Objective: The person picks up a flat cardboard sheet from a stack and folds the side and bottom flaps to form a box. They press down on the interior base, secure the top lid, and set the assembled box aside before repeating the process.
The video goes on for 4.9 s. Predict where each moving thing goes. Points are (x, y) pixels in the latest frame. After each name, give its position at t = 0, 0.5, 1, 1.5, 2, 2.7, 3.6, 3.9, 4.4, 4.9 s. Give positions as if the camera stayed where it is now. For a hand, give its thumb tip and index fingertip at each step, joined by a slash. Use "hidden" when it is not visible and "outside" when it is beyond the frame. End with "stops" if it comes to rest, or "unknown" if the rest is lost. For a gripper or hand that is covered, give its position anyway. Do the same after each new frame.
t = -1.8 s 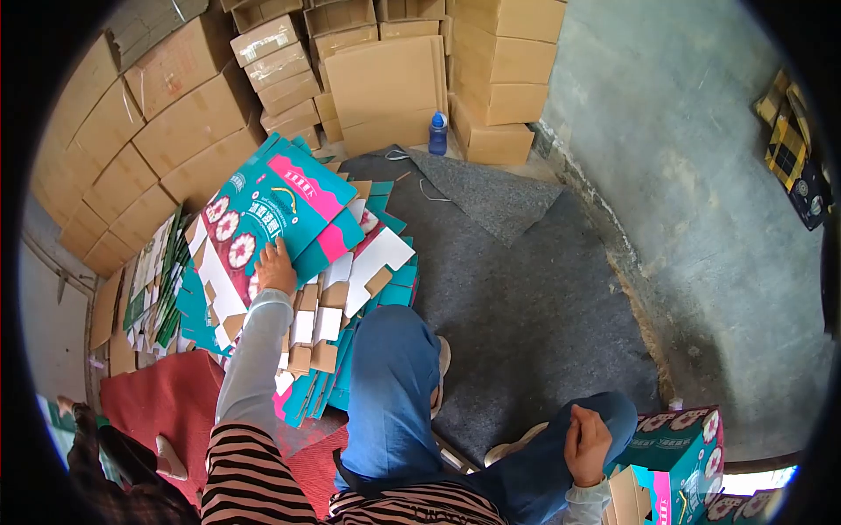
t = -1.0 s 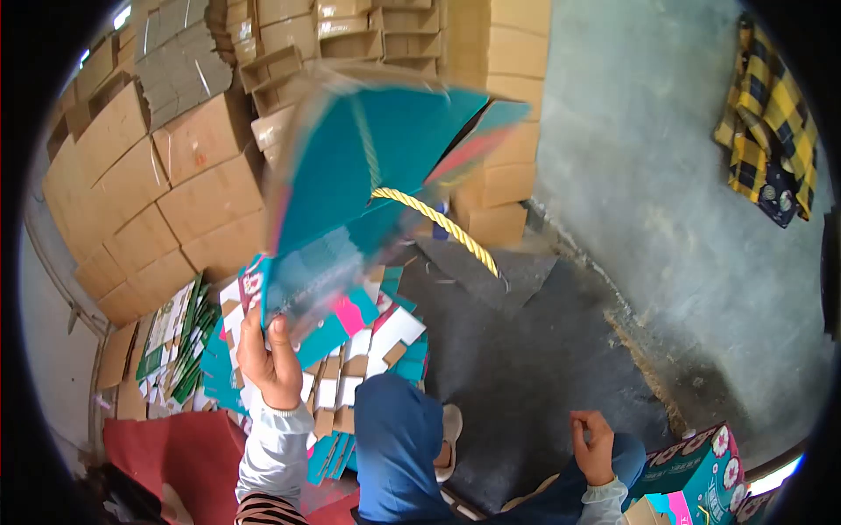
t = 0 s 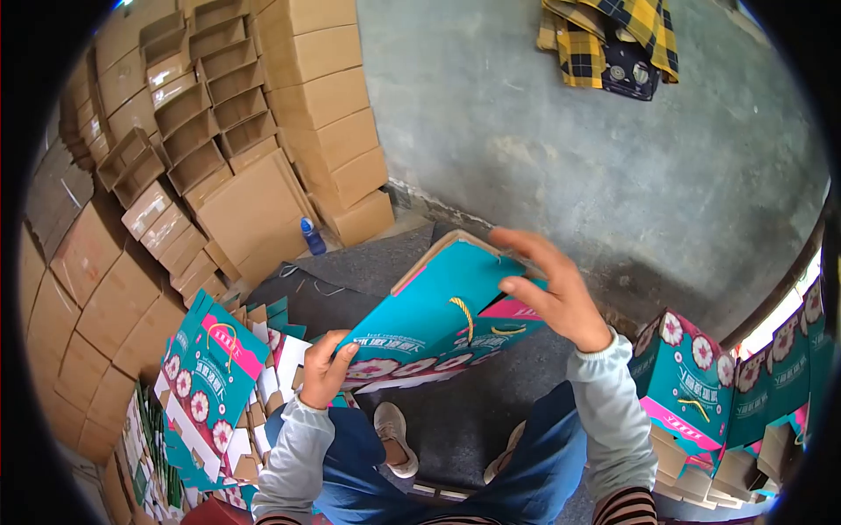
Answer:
teal and pink cardboard gift box: (440, 319) (433, 339) (441, 340) (415, 314) (446, 312) (423, 279) (415, 358) (408, 348) (432, 327) (421, 325)
left hand: (356, 345)/(355, 339) (359, 345)/(359, 339) (371, 349)/(372, 341) (288, 335)/(289, 327) (283, 329)/(287, 321) (316, 239)/(325, 241) (399, 327)/(402, 332) (393, 315)/(395, 318) (406, 308)/(411, 299) (435, 284)/(439, 269)
right hand: (505, 279)/(504, 245) (477, 338)/(471, 325) (468, 318)/(466, 322) (622, 293)/(607, 286) (585, 283)/(578, 274) (550, 299)/(541, 302) (485, 438)/(479, 446) (484, 381)/(493, 387) (489, 300)/(494, 288) (485, 314)/(495, 307)

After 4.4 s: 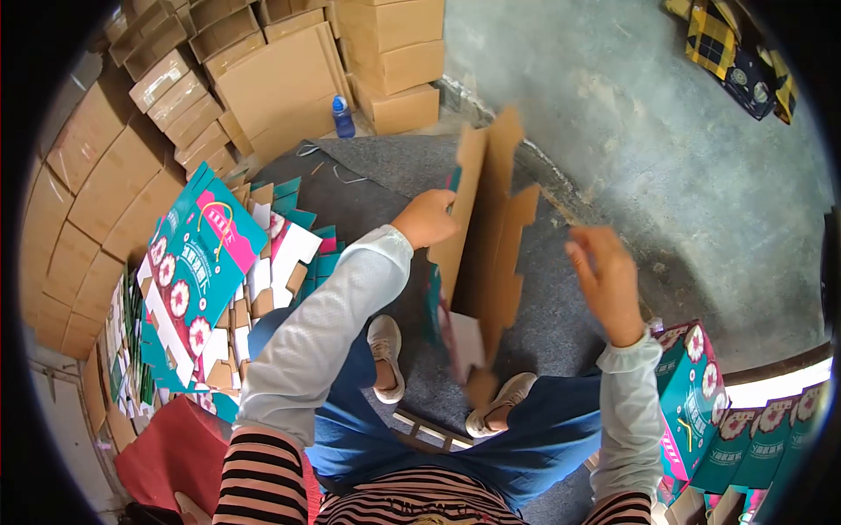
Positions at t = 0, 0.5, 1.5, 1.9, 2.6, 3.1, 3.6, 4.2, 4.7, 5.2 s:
teal and pink cardboard gift box: (482, 256) (491, 257) (502, 273) (490, 285) (487, 297) (491, 293) (492, 300) (507, 285) (500, 285) (496, 290)
left hand: (450, 222)/(457, 212) (508, 207)/(520, 190) (462, 293)/(466, 235) (463, 320)/(474, 269) (474, 324)/(477, 282) (491, 363)/(476, 329) (514, 391)/(501, 355) (481, 364)/(489, 340) (472, 327)/(449, 293) (465, 323)/(447, 293)
right hand: (570, 250)/(579, 237) (556, 264)/(566, 258) (542, 274)/(546, 279) (525, 289)/(535, 294) (504, 386)/(508, 377) (500, 298)/(510, 265) (506, 239)/(520, 224) (564, 267)/(585, 253) (587, 288)/(585, 270) (557, 292)/(565, 267)

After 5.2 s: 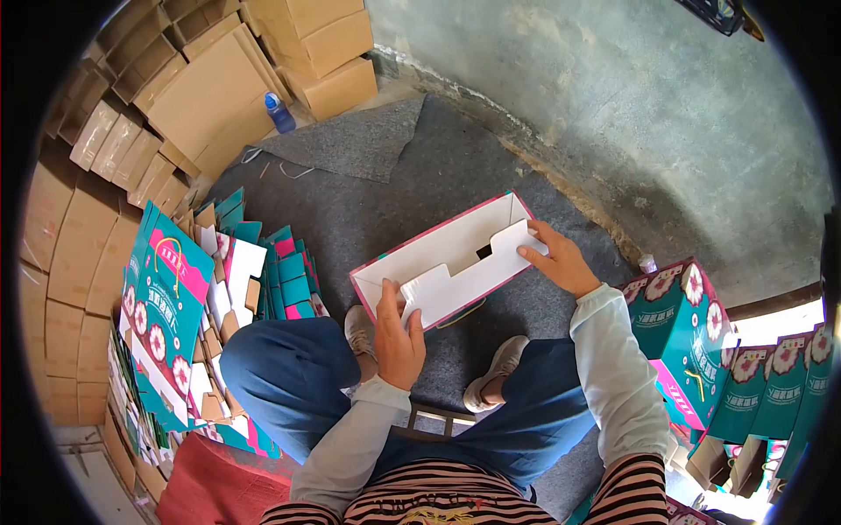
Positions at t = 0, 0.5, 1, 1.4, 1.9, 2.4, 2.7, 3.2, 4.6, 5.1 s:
teal and pink cardboard gift box: (449, 266) (450, 261) (450, 265) (449, 270) (462, 289) (445, 242) (453, 269) (465, 281) hidden hidden
left hand: (420, 312)/(392, 282) (442, 325)/(427, 291) (444, 327)/(431, 297) (340, 279)/(359, 291) (359, 293)/(382, 289) (335, 288)/(358, 278) (360, 295)/(364, 286) (395, 289)/(392, 277) unknown
right hand: (522, 254)/(528, 223) (492, 287)/(496, 245) (494, 273)/(497, 252) (547, 204)/(526, 220) (547, 226)/(528, 228) (542, 251)/(536, 249) (536, 261)/(530, 257) (526, 262)/(522, 261) unknown

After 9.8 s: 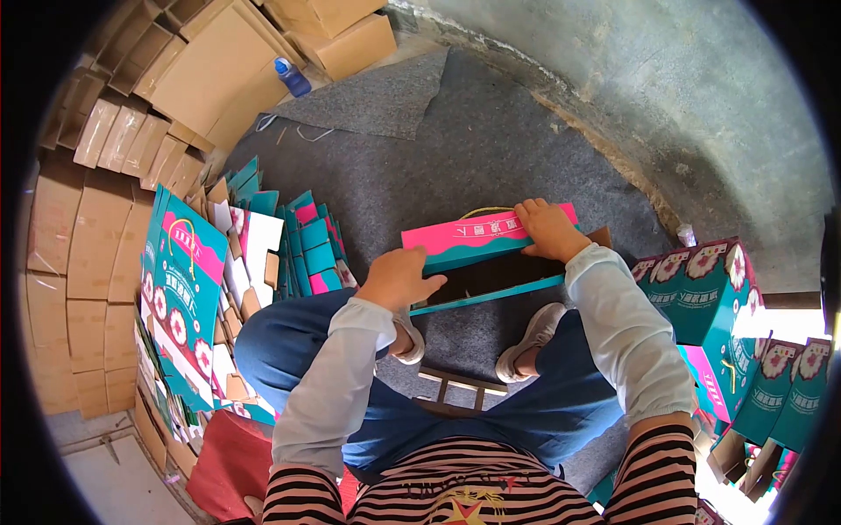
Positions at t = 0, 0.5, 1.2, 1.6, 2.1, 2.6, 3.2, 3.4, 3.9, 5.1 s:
teal and pink cardboard gift box: (489, 256) (489, 255) (489, 257) (498, 256) (499, 255) (495, 256) (497, 257) (499, 257) (500, 257) (506, 263)
left hand: (442, 283)/(420, 261) (444, 299)/(446, 258) (438, 299)/(447, 267) (439, 292)/(445, 267) (457, 301)/(446, 266) (465, 307)/(448, 266) (445, 288)/(435, 267) (411, 256)/(405, 256) (419, 273)/(413, 260) (431, 297)/(421, 291)
right hand: (527, 249)/(521, 213) (526, 247)/(520, 211) (526, 248)/(519, 212) (585, 216)/(598, 203) (586, 244)/(600, 237) (562, 262)/(569, 257) (573, 246)/(581, 247) (596, 230)/(601, 238) (605, 276)/(607, 264) (598, 247)/(598, 260)

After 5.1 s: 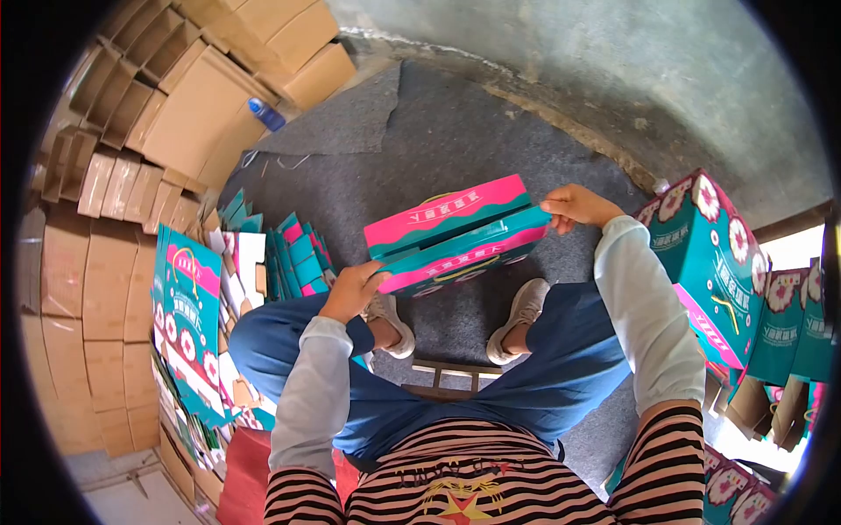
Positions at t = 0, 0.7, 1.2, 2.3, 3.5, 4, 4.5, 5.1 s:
teal and pink cardboard gift box: (453, 236) (450, 234) (451, 232) (746, 238) (602, 308) stops
flat teal and pink cardboard sheet: (188, 315) (188, 315) (188, 315) (188, 315) (188, 315) (187, 312) (132, 293) (159, 190)
left hand: (389, 276)/(382, 274) (367, 261)/(376, 259) (363, 241)/(388, 262) (708, 232)/(696, 195) (635, 273)/(626, 183) (228, 316)/(198, 306) (133, 355)/(126, 351) (157, 321)/(155, 304)
right hand: (541, 204)/(547, 218) (580, 174)/(562, 187) (533, 191)/(524, 218) (775, 359)/(769, 338) (772, 358)/(804, 351) (286, 491)/(284, 506) outside (269, 203)/(278, 204)

